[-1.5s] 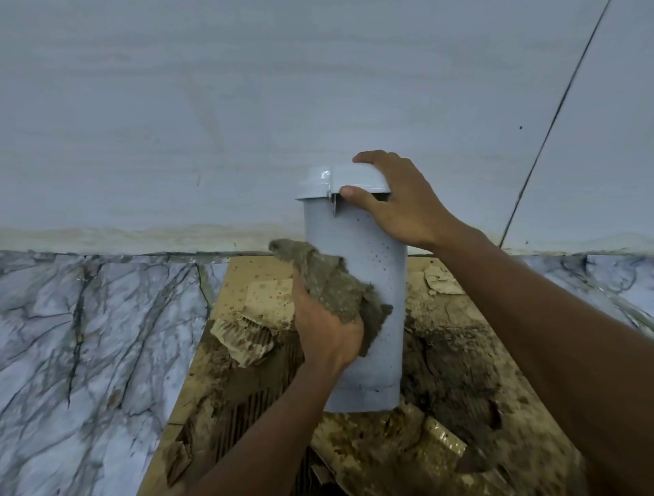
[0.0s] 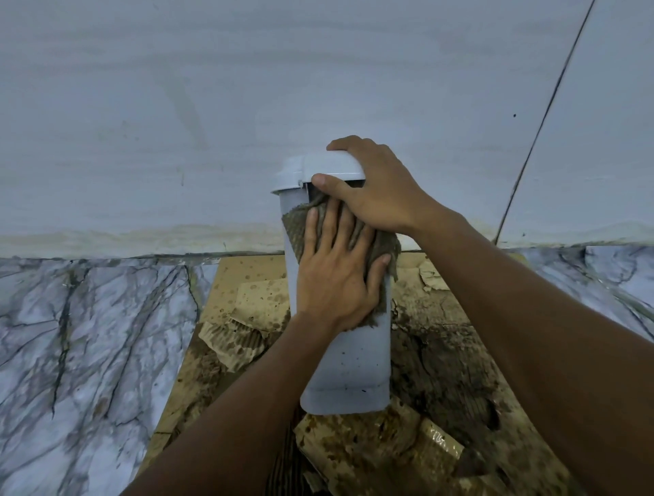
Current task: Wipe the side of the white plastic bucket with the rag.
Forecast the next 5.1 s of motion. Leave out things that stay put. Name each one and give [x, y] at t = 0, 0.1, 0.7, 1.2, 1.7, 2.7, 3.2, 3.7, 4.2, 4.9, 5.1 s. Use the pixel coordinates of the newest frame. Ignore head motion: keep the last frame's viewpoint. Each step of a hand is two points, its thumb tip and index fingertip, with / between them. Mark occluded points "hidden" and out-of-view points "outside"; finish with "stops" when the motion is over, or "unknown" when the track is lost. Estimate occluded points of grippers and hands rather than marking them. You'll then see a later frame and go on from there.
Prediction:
dirty olive-brown rag: [340, 251] [341, 248] [343, 254] [344, 273] [361, 355] [355, 302] [335, 280] [351, 333] [346, 302] [341, 282] [370, 339]
left hand: [384, 250]/[366, 205] [384, 246]/[367, 200] [386, 268]/[374, 219] [372, 293]/[367, 241] [381, 388]/[395, 346] [389, 318]/[384, 270] [362, 286]/[345, 239] [378, 356]/[380, 310] [372, 317]/[364, 271] [374, 286]/[358, 241] [403, 370]/[407, 325]
right hand: [318, 173]/[328, 147] [326, 171]/[332, 147] [334, 175]/[337, 146] [343, 174]/[343, 139] [344, 173]/[344, 143] [349, 166]/[349, 144] [346, 165]/[345, 145] [327, 161]/[326, 146] [340, 161]/[342, 150] [337, 159]/[341, 153] [334, 161]/[338, 154]

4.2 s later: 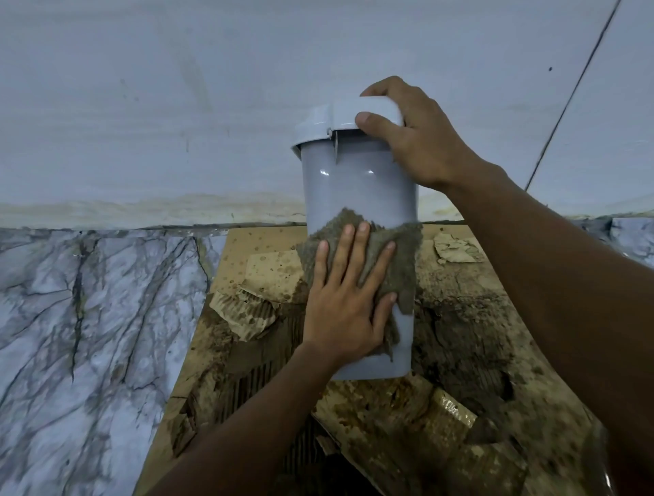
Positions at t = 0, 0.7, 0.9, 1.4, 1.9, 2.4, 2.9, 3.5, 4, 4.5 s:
white plastic pedal bin with lid: [363, 235] [363, 237] [357, 238] [352, 238] [356, 243] [362, 273] [365, 305] [358, 336] [423, 369] [382, 327]
dirty olive-brown rag: [363, 271] [358, 249] [387, 310] [345, 255] [351, 293] [339, 247] [314, 232] [309, 285] [360, 342] [331, 305]
left hand: [390, 286]/[382, 238] [393, 254]/[377, 205] [420, 341]/[425, 295] [365, 252]/[343, 205] [365, 290]/[342, 246] [299, 207]/[280, 189] [349, 182]/[360, 187] [354, 285]/[333, 231] [420, 363]/[403, 274] [390, 319]/[364, 271]
right hand: [362, 113]/[362, 103] [359, 109]/[361, 105] [354, 111]/[358, 106] [348, 111]/[354, 100] [352, 117]/[358, 105] [371, 163]/[375, 133] [367, 294]/[380, 226] [384, 268]/[373, 216] [464, 351]/[451, 272] [396, 248]/[390, 210]

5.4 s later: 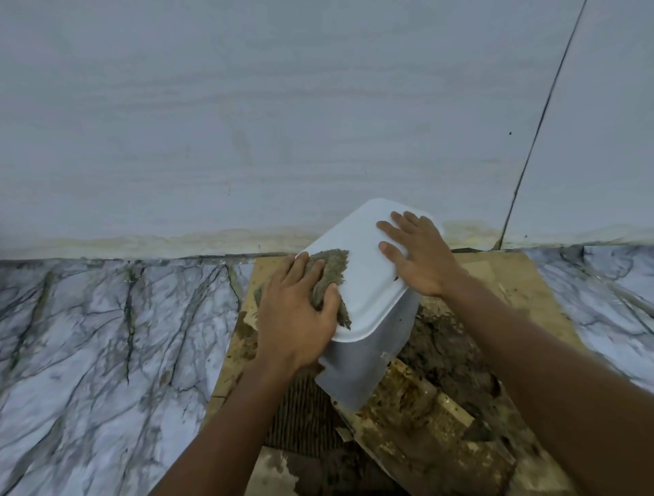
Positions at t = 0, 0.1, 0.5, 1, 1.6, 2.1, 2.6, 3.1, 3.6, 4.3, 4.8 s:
white plastic pedal bin with lid: [363, 302] [363, 304] [385, 331] [393, 313] [359, 299] [365, 298] [364, 295] [366, 293] [364, 290] [363, 287] [363, 285]
dirty olive-brown rag: [312, 283] [304, 290] [310, 293] [339, 270] [296, 251] [310, 258] [303, 254] [313, 252] [335, 248] [334, 243] [342, 236]
left hand: [331, 285]/[320, 261] [322, 296]/[311, 269] [333, 292]/[323, 260] [375, 275]/[365, 258] [316, 249]/[312, 228] [344, 271]/[338, 240] [341, 264]/[328, 233] [354, 261]/[340, 229] [381, 247]/[364, 215] [334, 245]/[332, 220] [361, 231]/[359, 212]
right hand: [382, 243]/[380, 223] [380, 247]/[380, 226] [394, 278]/[411, 246] [435, 307]/[436, 241] [361, 288]/[388, 231] [390, 293]/[399, 238] [386, 286]/[403, 228] [388, 284]/[403, 226] [387, 275]/[401, 219] [386, 270]/[400, 216] [391, 257]/[398, 203]

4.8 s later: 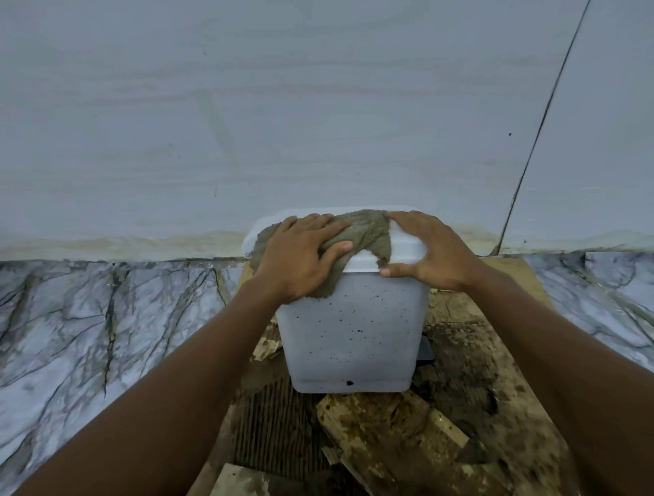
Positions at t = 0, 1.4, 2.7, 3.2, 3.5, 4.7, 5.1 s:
white plastic pedal bin with lid: [349, 299] [348, 281] [347, 277] stops
dirty olive-brown rag: [327, 245] [318, 265] [372, 325] [382, 336] [359, 308] [319, 326] [334, 308]
left hand: [347, 241]/[346, 219] [341, 267]/[327, 239] [393, 345]/[406, 318] [412, 357]/[422, 329] [381, 323]/[383, 298] [329, 340]/[323, 312] [351, 323]/[344, 293]
right hand: [380, 269]/[389, 209] [383, 218]/[382, 195] stops

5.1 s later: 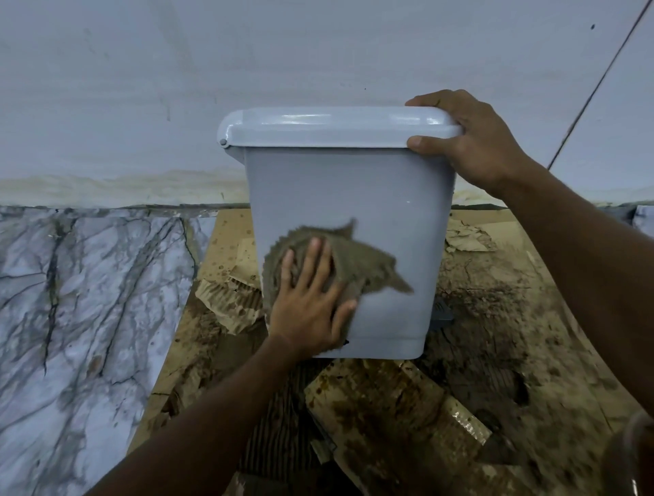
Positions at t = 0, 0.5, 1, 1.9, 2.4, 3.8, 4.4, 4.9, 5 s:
white plastic pedal bin with lid: [347, 230] [349, 230] [347, 229] [348, 233] [348, 234] [348, 243] [350, 251] [359, 307] [363, 321]
dirty olive-brown rag: [329, 274] [287, 212] [389, 227] [298, 222] [326, 250] [298, 232] [281, 189] [272, 258] [272, 279]
left hand: [352, 295]/[343, 255] [292, 176]/[263, 170] [426, 252]/[420, 218] [327, 213]/[288, 161] [356, 266]/[351, 218] [276, 189]/[232, 170] [311, 108]/[304, 113] [319, 199]/[299, 159] [330, 218]/[305, 166]
right hand: [409, 140]/[408, 106] [413, 138]/[410, 106] [415, 140]/[411, 108] [413, 138]/[412, 103] [414, 139]/[413, 106] [417, 156]/[421, 113] [423, 193]/[429, 142] [425, 347]/[431, 196] [436, 369]/[451, 217]

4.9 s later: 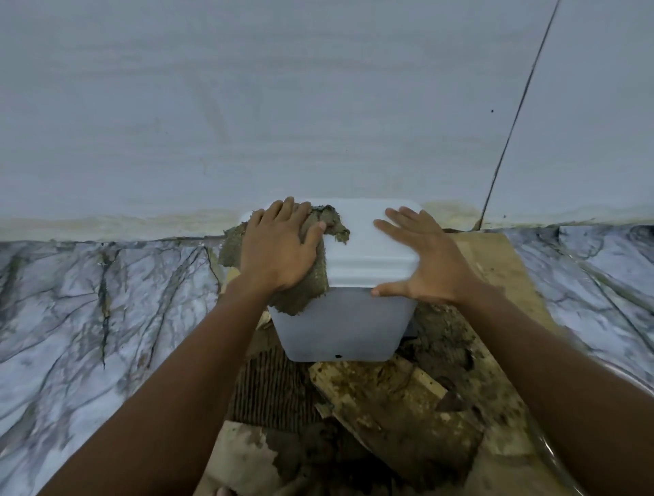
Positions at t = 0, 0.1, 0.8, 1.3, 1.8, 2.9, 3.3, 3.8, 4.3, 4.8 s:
white plastic pedal bin with lid: [340, 279] [342, 285] [372, 269] [358, 253] [349, 266] [368, 274] [340, 265] [343, 288] stops
dirty olive-brown rag: [291, 256] [292, 266] [334, 243] [323, 213] [320, 228] [347, 229] [330, 210] [326, 269] [340, 278] [348, 280]
left hand: [317, 222]/[305, 201] [322, 230]/[309, 205] [371, 216]/[361, 192] [353, 180]/[347, 171] [350, 200]/[348, 183] [378, 199]/[369, 185] [353, 186]/[350, 175] [344, 265]/[350, 221] [356, 282]/[350, 229] [366, 280]/[348, 227]
right hand: [372, 291]/[376, 219] [377, 302]/[385, 229] [381, 307]/[399, 233] [377, 255]/[379, 198] [378, 297]/[361, 230] [371, 286]/[389, 215] [304, 261]/[347, 203] [352, 321]/[360, 253] [365, 311]/[375, 253] [358, 312]/[366, 228]

